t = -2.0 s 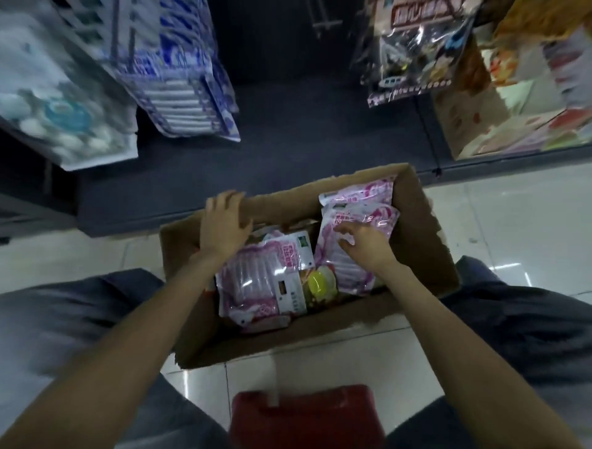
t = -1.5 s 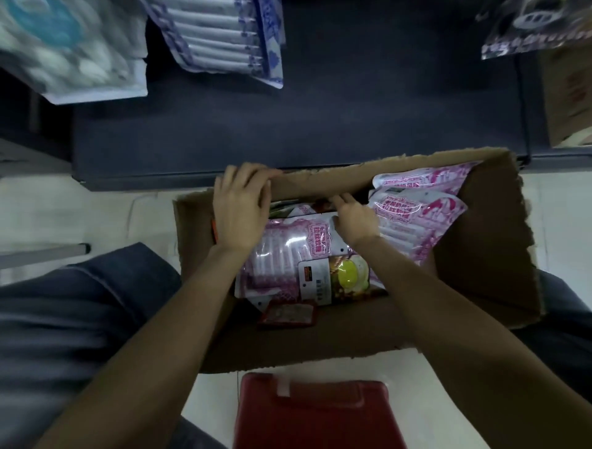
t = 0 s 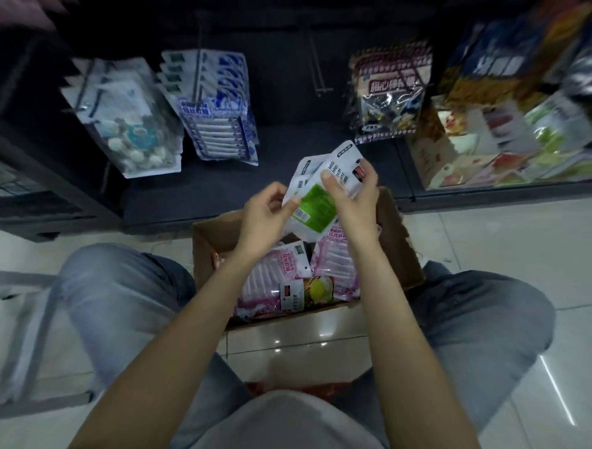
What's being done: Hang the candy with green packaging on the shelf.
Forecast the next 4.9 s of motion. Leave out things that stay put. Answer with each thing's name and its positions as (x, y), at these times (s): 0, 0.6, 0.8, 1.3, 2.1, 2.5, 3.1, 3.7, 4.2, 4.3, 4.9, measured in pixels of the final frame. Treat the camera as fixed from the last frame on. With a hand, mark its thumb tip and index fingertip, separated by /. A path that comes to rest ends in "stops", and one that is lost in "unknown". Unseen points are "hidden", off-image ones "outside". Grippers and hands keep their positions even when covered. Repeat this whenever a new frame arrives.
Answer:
white and green candy pouch: (302, 183) (337, 121) (337, 77) outside outside outside outside hidden hidden hidden hidden
white and green candy pouch: (324, 193) (386, 101) (391, 72) outside outside outside outside outside outside stops
left hand: (299, 199)/(294, 205) (367, 175)/(362, 153) (364, 60)/(333, 2) outside outside outside outside outside outside (299, 46)/(303, 42) (272, 269)/(271, 255)
right hand: (322, 172)/(357, 158) (398, 106)/(398, 90) (405, 52)/(396, 30) outside outside outside outside outside (347, 4)/outside (336, 77)/(330, 57) (306, 271)/(301, 259)

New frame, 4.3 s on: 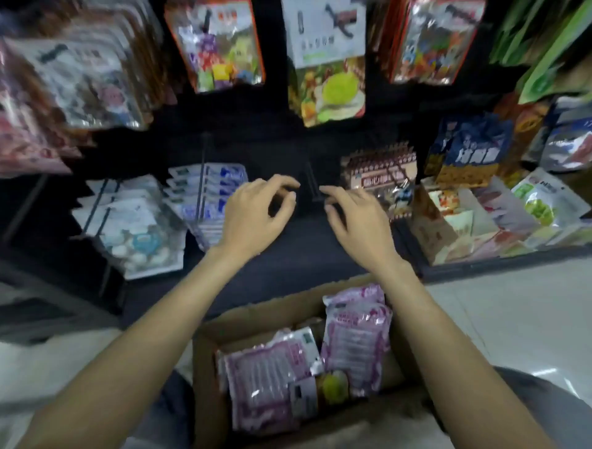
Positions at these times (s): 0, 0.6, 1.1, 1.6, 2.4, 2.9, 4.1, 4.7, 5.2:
white and green candy pouch: (319, 391) (319, 391) (305, 386) (314, 312) (346, 112) (340, 103) (340, 52) stops
orange-edged jelly bean packet: hidden (274, 425) (274, 425) (274, 425) (274, 425) (274, 425) (274, 425) (274, 425) (273, 403)
left hand: (293, 190)/(297, 183) (278, 380)/(277, 361) (284, 385)/(274, 363) (298, 287)/(297, 285) (329, 72)/(324, 54) (323, 59)/(322, 39) (270, 264)/(278, 255) (284, 430)/(276, 415) (269, 399)/(274, 390)
right hand: (329, 206)/(322, 188) (317, 378)/(310, 361) (309, 366)/(309, 368) (340, 290)/(351, 280) (370, 67)/(372, 41) (363, 57)/(365, 33) (329, 243)/(324, 238) (300, 380)/(300, 371) (322, 327)/(315, 323)

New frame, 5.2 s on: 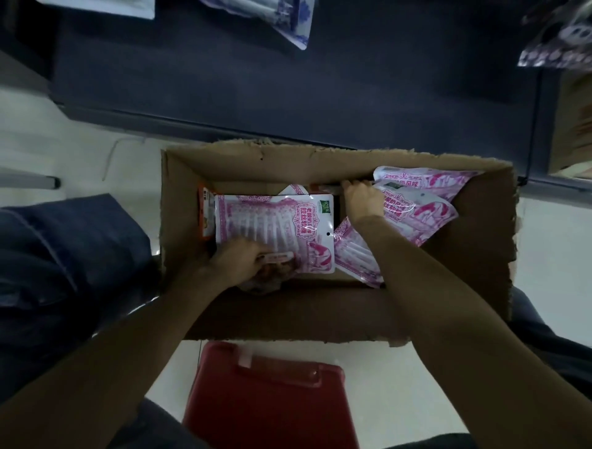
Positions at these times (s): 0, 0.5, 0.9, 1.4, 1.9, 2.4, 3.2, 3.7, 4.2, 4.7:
orange-edged jelly bean packet: (273, 268) (263, 207) (391, 181) hidden hidden hidden hidden hidden hidden hidden
orange-edged jelly bean packet: (333, 190) (346, 199) (565, 274) hidden hidden hidden hidden hidden hidden hidden
left hand: (266, 256)/(275, 247) (257, 201)/(256, 193) (395, 191)/(433, 184) unknown
right hand: (358, 195)/(349, 187) (367, 214)/(370, 210) (571, 309)/outside unknown

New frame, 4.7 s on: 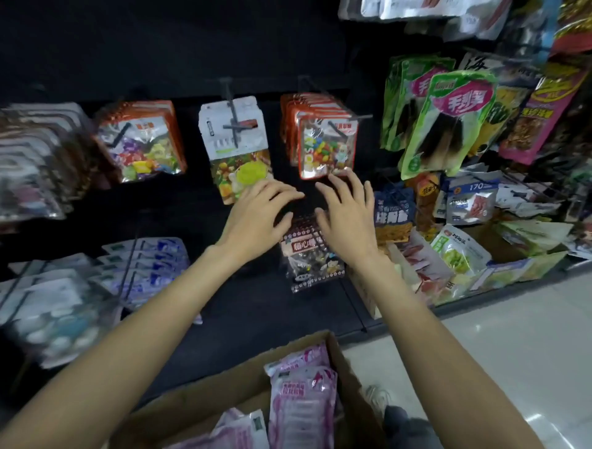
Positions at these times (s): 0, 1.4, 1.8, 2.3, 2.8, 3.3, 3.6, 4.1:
orange fruit chew packet: hidden outside outside (200, 440) (224, 285) (102, 193) (92, 188) (101, 189)
left hand: (291, 213)/(299, 193) outside/(115, 448) outside (202, 435)/(207, 403) (204, 250)/(193, 234) (106, 192)/(84, 154) (95, 189)/(70, 147) (102, 181)/(83, 144)
right hand: (320, 208)/(321, 185) outside outside/(215, 447) (223, 423)/(210, 381) (256, 255)/(265, 236) (123, 170)/(124, 147) (117, 161)/(115, 136) (140, 152)/(121, 152)

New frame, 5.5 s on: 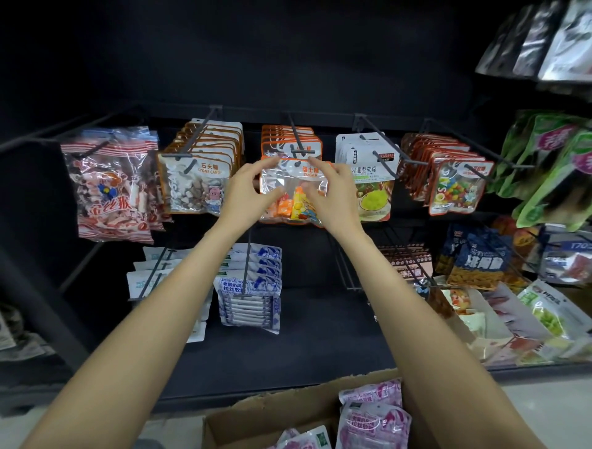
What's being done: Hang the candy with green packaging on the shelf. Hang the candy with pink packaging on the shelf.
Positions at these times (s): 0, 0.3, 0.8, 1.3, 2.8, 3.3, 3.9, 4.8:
orange fruit chew packet: (293, 192) (293, 168) (295, 189) hidden hidden hidden hidden hidden
pink and white candy bag: (374, 427) (374, 427) (374, 427) outside (388, 448) (393, 435) (390, 417) (391, 383)
pink and white candy bag: (372, 393) (372, 393) (372, 393) (372, 393) (381, 409) (373, 407) (361, 401) (306, 415)
left hand: (285, 187)/(278, 155) (276, 176)/(270, 142) (292, 341)/(296, 331) (284, 403)/(284, 381) (352, 401)/(349, 401) (343, 410)/(339, 416) (342, 410)/(344, 387) (299, 393)/(312, 372)
right hand: (306, 182)/(311, 155) (299, 196)/(302, 155) (339, 366)/(330, 348) (361, 430)/(358, 402) (396, 442)/(389, 438) (424, 436)/(415, 429) (402, 429)/(398, 425) (408, 362)/(399, 354)

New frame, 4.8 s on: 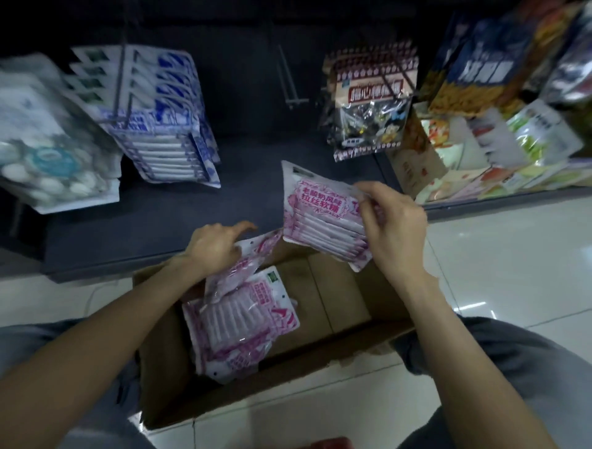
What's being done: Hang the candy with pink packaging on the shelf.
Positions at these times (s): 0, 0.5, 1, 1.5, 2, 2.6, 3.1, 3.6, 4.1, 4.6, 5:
pink and white candy bag: (327, 215) (266, 145) (255, 160) (271, 151) (263, 121) (286, 55) (286, 55) (286, 55) (286, 55) (286, 55) hidden
pink and white candy bag: (242, 265) (213, 251) (211, 250) (260, 222) (264, 217) (289, 192) (287, 175) (286, 129) (272, 134) stops
left hand: (237, 244)/(254, 221) (211, 216)/(211, 214) (219, 214)/(218, 216) (246, 191)/(248, 195) (257, 183)/(259, 187) (276, 112)/(275, 111) (272, 95)/(270, 93) (249, 108)/(245, 67) (248, 154)/(236, 116) (167, 267)/(166, 252) (168, 279)/(169, 255)
right hand: (365, 194)/(354, 186) (337, 96)/(328, 89) (305, 130)/(304, 131) (307, 104)/(304, 101) (313, 99)/(305, 84) (308, 129)/(307, 128) (312, 118)/(315, 117) (304, 82)/(321, 84) (309, 166)/(309, 154) (263, 298)/(267, 275) (264, 309)/(268, 307)

